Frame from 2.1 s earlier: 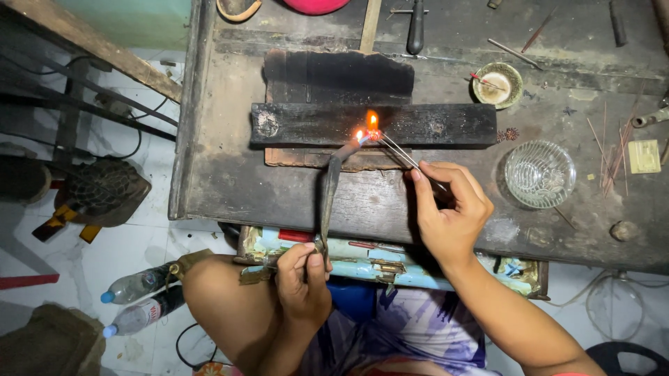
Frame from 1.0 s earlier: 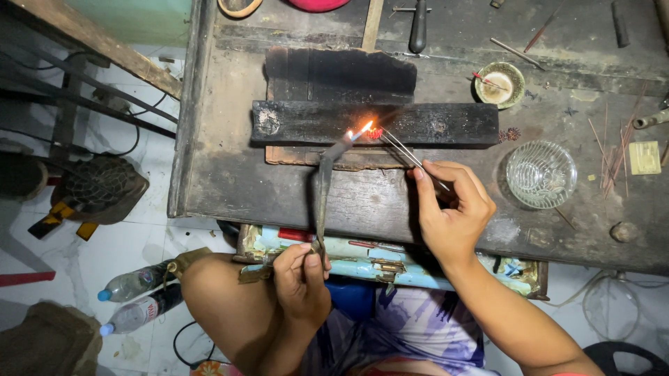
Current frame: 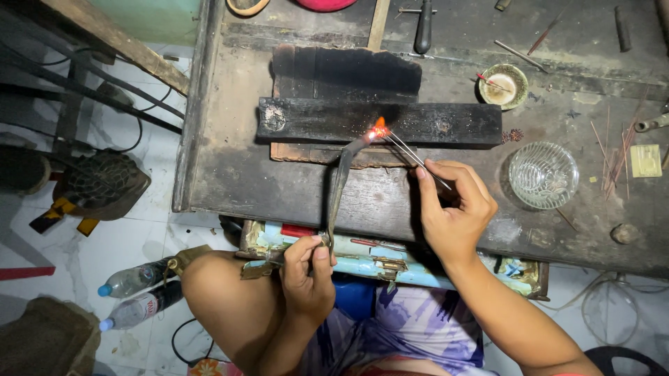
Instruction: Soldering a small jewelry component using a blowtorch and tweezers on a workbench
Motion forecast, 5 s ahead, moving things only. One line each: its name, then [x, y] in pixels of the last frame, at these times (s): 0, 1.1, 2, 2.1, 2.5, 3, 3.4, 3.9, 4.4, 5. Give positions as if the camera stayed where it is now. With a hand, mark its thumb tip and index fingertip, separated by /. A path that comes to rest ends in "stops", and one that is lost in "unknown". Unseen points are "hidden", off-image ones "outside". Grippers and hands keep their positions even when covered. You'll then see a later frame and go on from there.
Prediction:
gas blowtorch with bent nozzle: [336, 200] [333, 201] [336, 199] [335, 199] [12, 137] hidden hidden hidden hidden hidden
metal tweezers: [420, 161] [420, 161] [422, 158] [425, 158] [439, 159] [442, 162] [406, 202] [361, 151] [338, 107] [344, 112]
left hand: [321, 252]/[318, 239] [320, 253]/[317, 240] [322, 251]/[319, 238] [318, 252]/[315, 238] [57, 164]/[24, 147] [178, 113]/[180, 106] [325, 223]/[339, 234] [353, 174]/[370, 165] [317, 105]/[332, 104] [328, 111]/[342, 112]
right hand: [424, 168]/[428, 168] [425, 168]/[428, 168] [429, 166]/[433, 167] [432, 166]/[436, 166] [441, 167]/[450, 179] [439, 174]/[454, 196] [409, 213]/[420, 230] [367, 263]/[374, 250] [335, 291]/[343, 283] [338, 291]/[345, 284]

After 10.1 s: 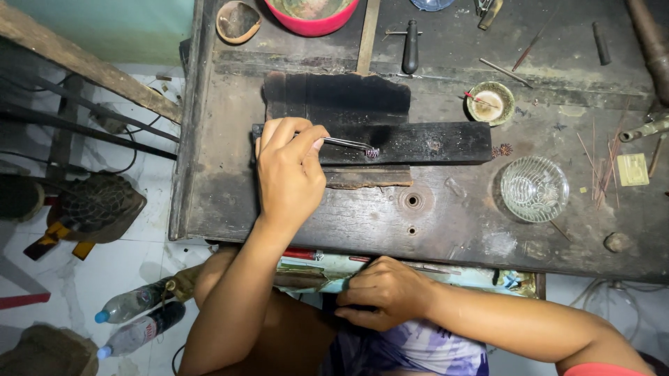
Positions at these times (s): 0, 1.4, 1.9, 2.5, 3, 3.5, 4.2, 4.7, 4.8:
metal tweezers: [334, 141] [328, 148] [342, 181] [338, 217] [365, 228] [378, 229] stops
ribbed clear glass bowl: [534, 189] [534, 189] [534, 189] [515, 197] [427, 212] [418, 210] stops
left hand: [311, 144]/[327, 139] [311, 155]/[317, 146] [334, 188]/[332, 184] [354, 210]/[346, 212] [375, 226]/[367, 228] [387, 225]/[384, 228] stops
right hand: [337, 313]/[340, 306] [339, 315]/[341, 307] [404, 283]/[408, 273] [486, 219]/[574, 172] [411, 241]/[465, 181] [403, 236]/[448, 187] [402, 236]/[446, 191] stops

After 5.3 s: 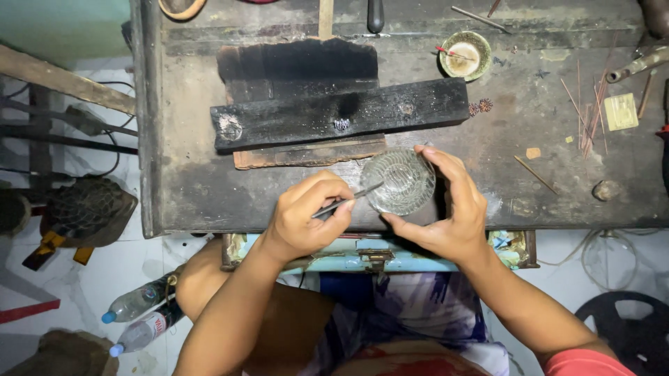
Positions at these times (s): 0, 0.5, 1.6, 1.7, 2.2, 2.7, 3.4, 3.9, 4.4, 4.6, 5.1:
metal tweezers: [346, 201] [294, 160] [291, 215] [295, 228] [320, 229] [343, 217] [336, 217] [325, 216] [295, 187] [258, 197] [289, 198]
ribbed clear glass bowl: [398, 182] [497, 149] [508, 145] stops
left hand: [352, 200]/[351, 198] [297, 159]/[294, 158] [290, 222]/[291, 220] [294, 234]/[295, 229] [326, 246]/[335, 254] [342, 232]/[357, 243] [337, 233]/[351, 243] [324, 236]/[336, 238] [303, 191]/[302, 191] [285, 192]/[282, 192] [299, 196]/[295, 195]
right hand: [384, 212]/[428, 153] [476, 177]/[553, 122] [486, 202]/[510, 196] [485, 202]/[508, 196] [487, 203]/[508, 199] [486, 202]/[507, 199] [483, 203]/[505, 198] [483, 201]/[504, 198] [481, 199]/[501, 196] stops

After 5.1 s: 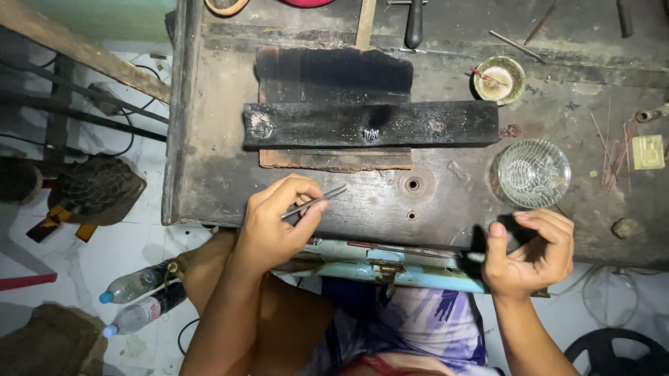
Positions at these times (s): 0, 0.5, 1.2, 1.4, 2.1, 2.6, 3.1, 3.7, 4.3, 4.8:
metal tweezers: [313, 203] [325, 215] [329, 213] [329, 214] [320, 154] [326, 153] stops
left hand: [323, 202]/[319, 201] [334, 215]/[328, 213] [337, 214]/[332, 210] [336, 214]/[331, 211] [333, 150]/[327, 147] [335, 151]/[334, 145] stops
right hand: [502, 223]/[522, 224] [501, 222]/[520, 224] [500, 223]/[520, 225] [500, 224]/[521, 226] [326, 252]/[341, 181] [322, 240]/[341, 171] stops

